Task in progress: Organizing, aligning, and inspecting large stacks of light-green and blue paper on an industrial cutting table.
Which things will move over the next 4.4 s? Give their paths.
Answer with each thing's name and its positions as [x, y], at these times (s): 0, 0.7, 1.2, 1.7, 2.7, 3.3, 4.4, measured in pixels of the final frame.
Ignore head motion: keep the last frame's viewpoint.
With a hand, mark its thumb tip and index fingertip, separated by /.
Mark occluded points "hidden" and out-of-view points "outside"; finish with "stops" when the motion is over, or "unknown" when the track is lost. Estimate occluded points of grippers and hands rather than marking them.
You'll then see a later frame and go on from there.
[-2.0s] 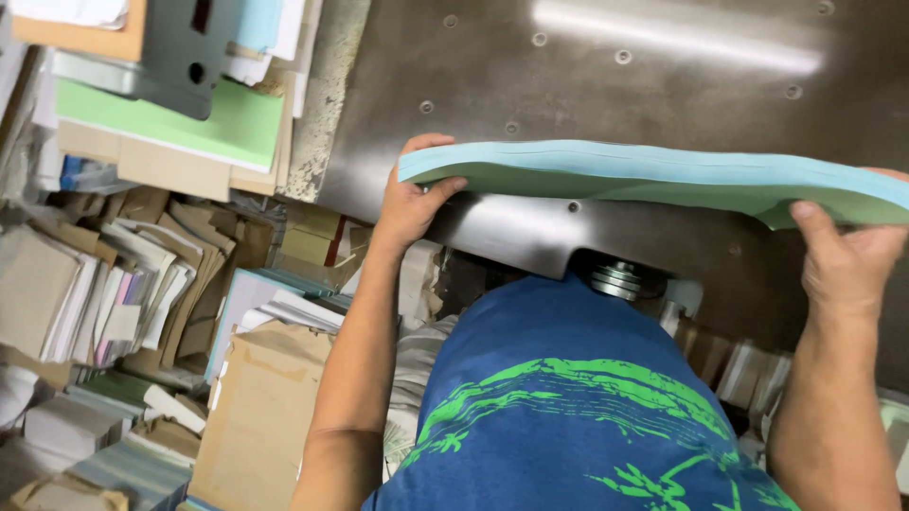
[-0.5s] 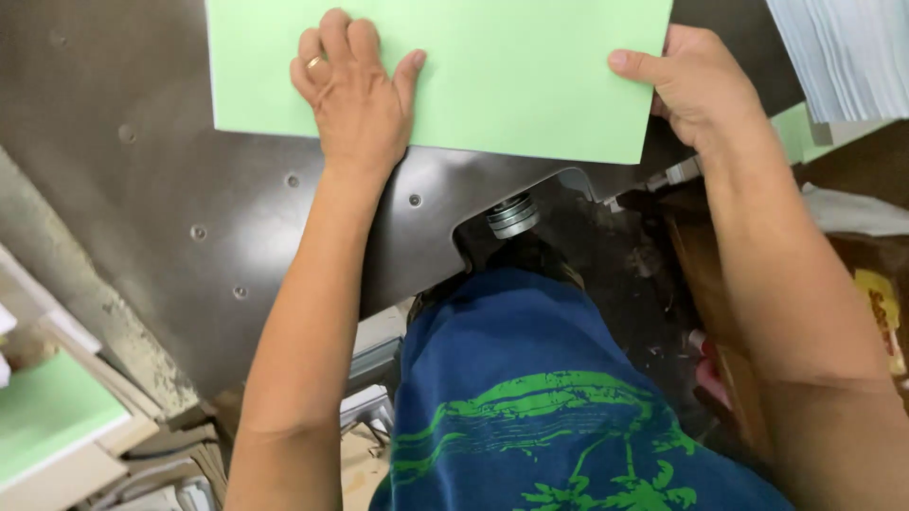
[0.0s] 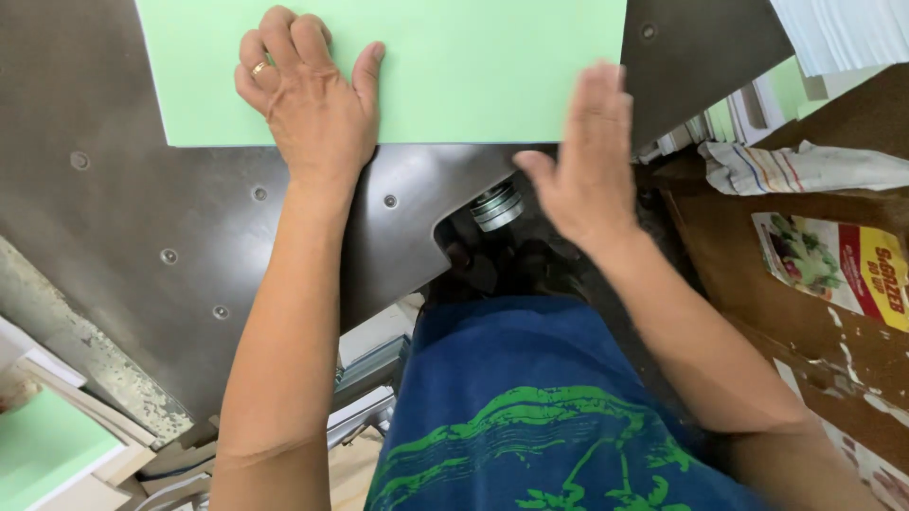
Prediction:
green-topped stack of blue paper: [386, 54] [428, 41] [356, 96] [355, 156] [425, 293] outside outside
left hand: [375, 54]/[322, 37] [434, 180]/[365, 176] [413, 221]/[349, 209] [434, 348]/[385, 337] [358, 470]/[334, 427] outside outside
right hand: [515, 164]/[577, 73] outside [564, 87]/[568, 93] [514, 236]/[505, 223] [544, 260]/[525, 228] outside outside

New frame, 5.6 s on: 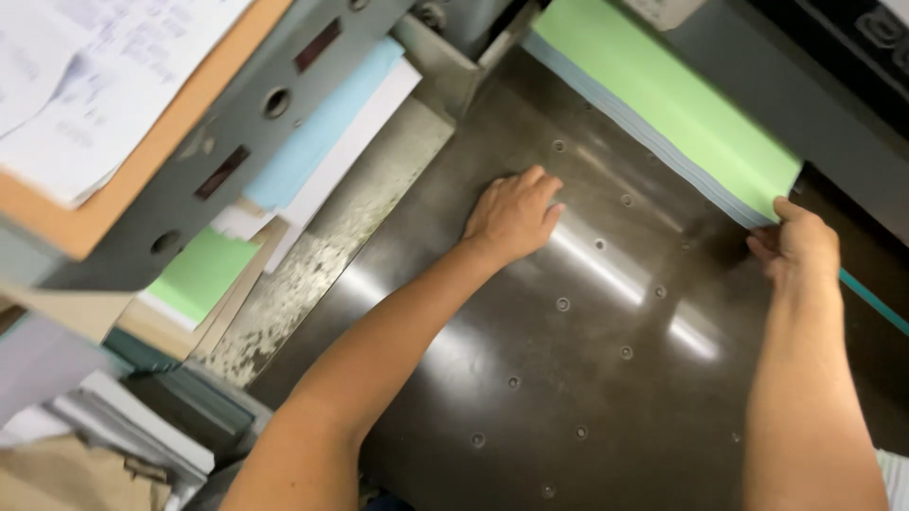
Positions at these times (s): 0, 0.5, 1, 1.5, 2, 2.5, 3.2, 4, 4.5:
green-topped stack of blue paper: [668, 114] [692, 123] [690, 121] [726, 147] stops
left hand: [560, 206]/[556, 189] [568, 210]/[560, 195] [569, 213]/[561, 196] [575, 215]/[568, 199] [582, 243]/[586, 233] unknown
right hand: [785, 200]/[775, 208] [806, 188]/[791, 183] [783, 202]/[791, 191] [770, 225]/[765, 222] [693, 292]/[688, 286] outside outside outside outside

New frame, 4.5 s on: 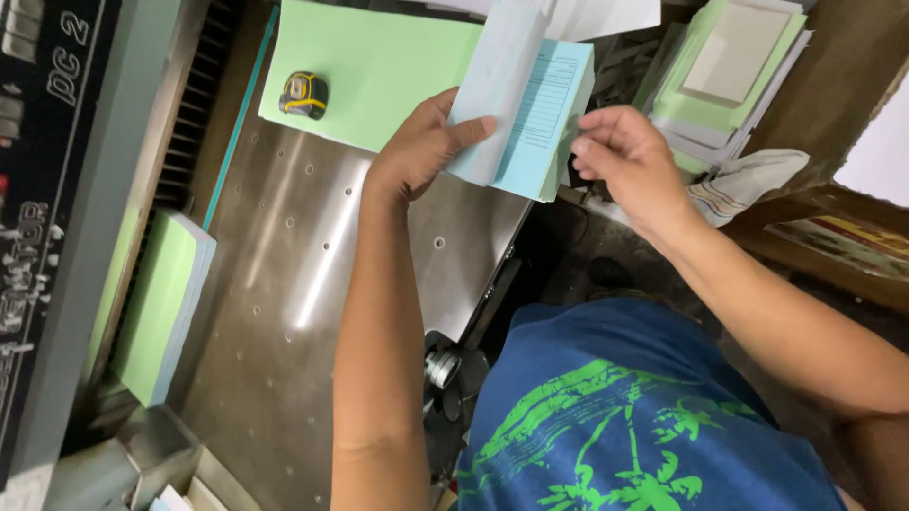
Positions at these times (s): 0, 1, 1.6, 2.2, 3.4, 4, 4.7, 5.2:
green-topped stack of blue paper: [419, 85] [428, 95] [414, 103] [407, 107] [402, 98] [400, 95] [393, 107] [391, 89]
left hand: [495, 126]/[496, 98] [499, 127]/[497, 99] [493, 126]/[496, 108] [480, 121]/[490, 107] [445, 111]/[468, 111] [474, 119]/[478, 96] [433, 108]/[444, 71] [451, 114]/[461, 79]
right hand: [577, 149]/[576, 132] [560, 148]/[582, 120] [537, 142]/[510, 119] [556, 168]/[523, 113] [555, 157]/[526, 115] [552, 141]/[532, 105] stops

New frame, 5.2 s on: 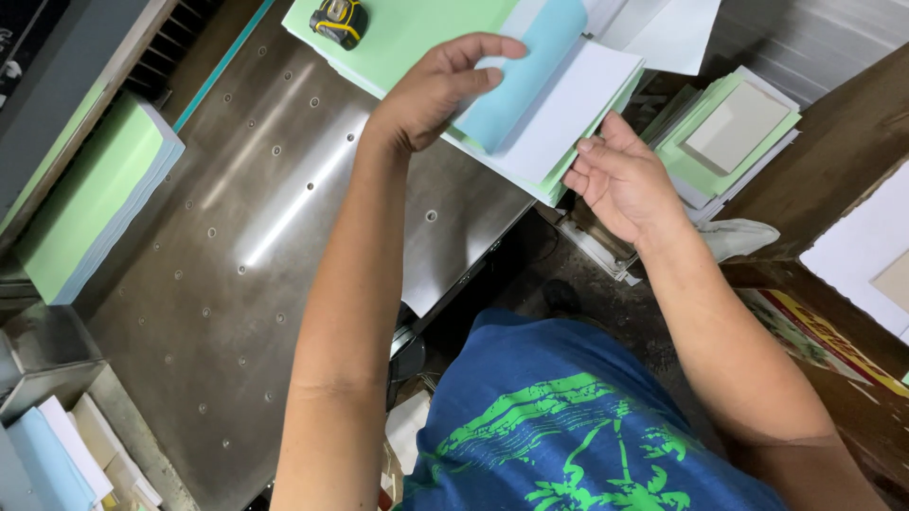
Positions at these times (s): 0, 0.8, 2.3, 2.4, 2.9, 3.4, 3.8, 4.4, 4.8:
green-topped stack of blue paper: [447, 35] [458, 40] [448, 59] [457, 49] [480, 57] [615, 203] [429, 296] [282, 369] [186, 380]
yellow and black tape measure: [339, 21] [339, 21] [339, 21] [339, 21] [352, 22] [365, 36] [368, 26] stops
left hand: [501, 79]/[520, 49] [474, 45]/[497, 5] [481, 116]/[490, 114] [481, 122]/[494, 114] [377, 34]/outside [375, 53]/[329, 33] [288, 316]/[297, 289] [227, 405]/[228, 413] [145, 482]/[145, 458]
right hand: [582, 136]/[568, 102] [583, 140]/[569, 101] [623, 68]/[567, 70] [618, 57]/[564, 60] [580, 118]/[598, 74] [753, 276]/[752, 227] [573, 277]/[565, 240] [341, 284]/[351, 268] [293, 285]/[282, 252]

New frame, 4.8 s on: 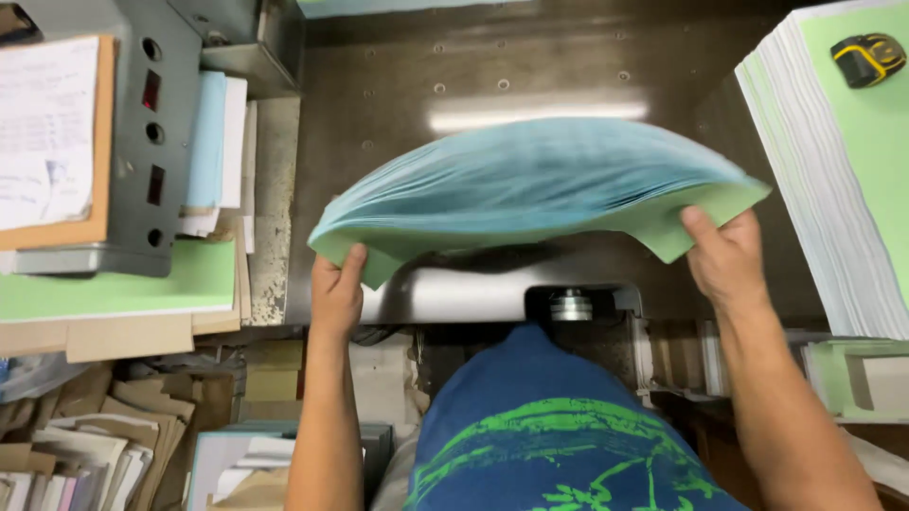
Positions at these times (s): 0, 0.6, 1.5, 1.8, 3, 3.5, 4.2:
green-topped stack of blue paper: [533, 192] [521, 214] [523, 211] [508, 228] stops
left hand: [368, 232]/[366, 210] [376, 246]/[348, 217] [391, 248]/[370, 226] [399, 232]/[377, 217] [591, 273]/[588, 243] [592, 272]/[588, 244] [588, 279]/[580, 246]
right hand: [683, 201]/[690, 166] [662, 201]/[661, 169] [646, 201]/[651, 187] [614, 197]/[611, 189] [671, 268]/[668, 243] [652, 262]/[660, 240] [647, 251]/[661, 229]

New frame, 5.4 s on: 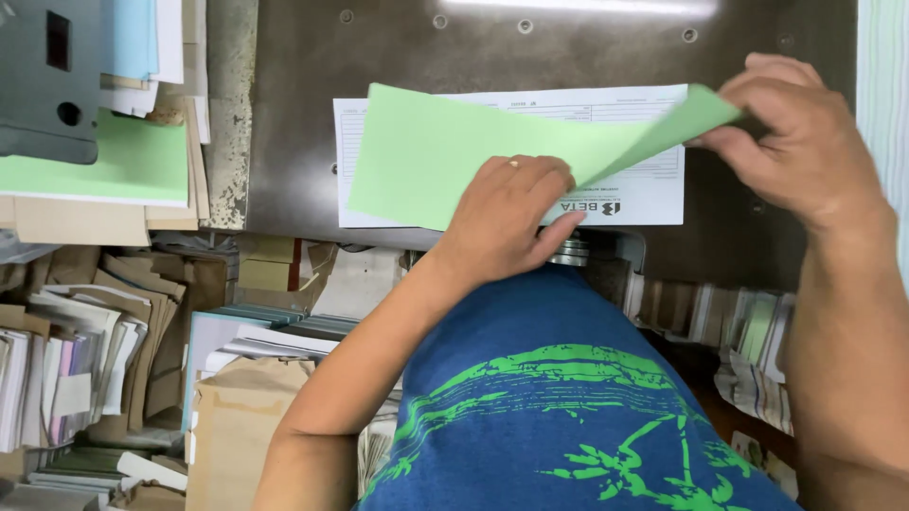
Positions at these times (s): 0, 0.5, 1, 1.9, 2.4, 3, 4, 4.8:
green-topped stack of blue paper: [511, 159] [511, 159] [511, 159] [498, 171] [470, 215] [480, 159] [502, 176] [508, 179]
light-green cover sheet: [525, 153] [585, 165] [538, 159] [499, 171] [470, 216] [481, 157] hidden hidden
left hand: [565, 210]/[559, 187] [354, 159]/[336, 112] [332, 150]/[308, 143] [354, 177]/[327, 160] [319, 212]/[302, 206] [322, 167]/[332, 169] [323, 203]/[301, 171] [346, 218]/[323, 186]
right hand: [702, 135]/[710, 119] [743, 130]/[759, 113] [681, 154]/[693, 151] [642, 197]/[664, 174] [624, 207]/[629, 191] [636, 142]/[629, 130] [677, 167]/[683, 129] [663, 183]/[677, 149]

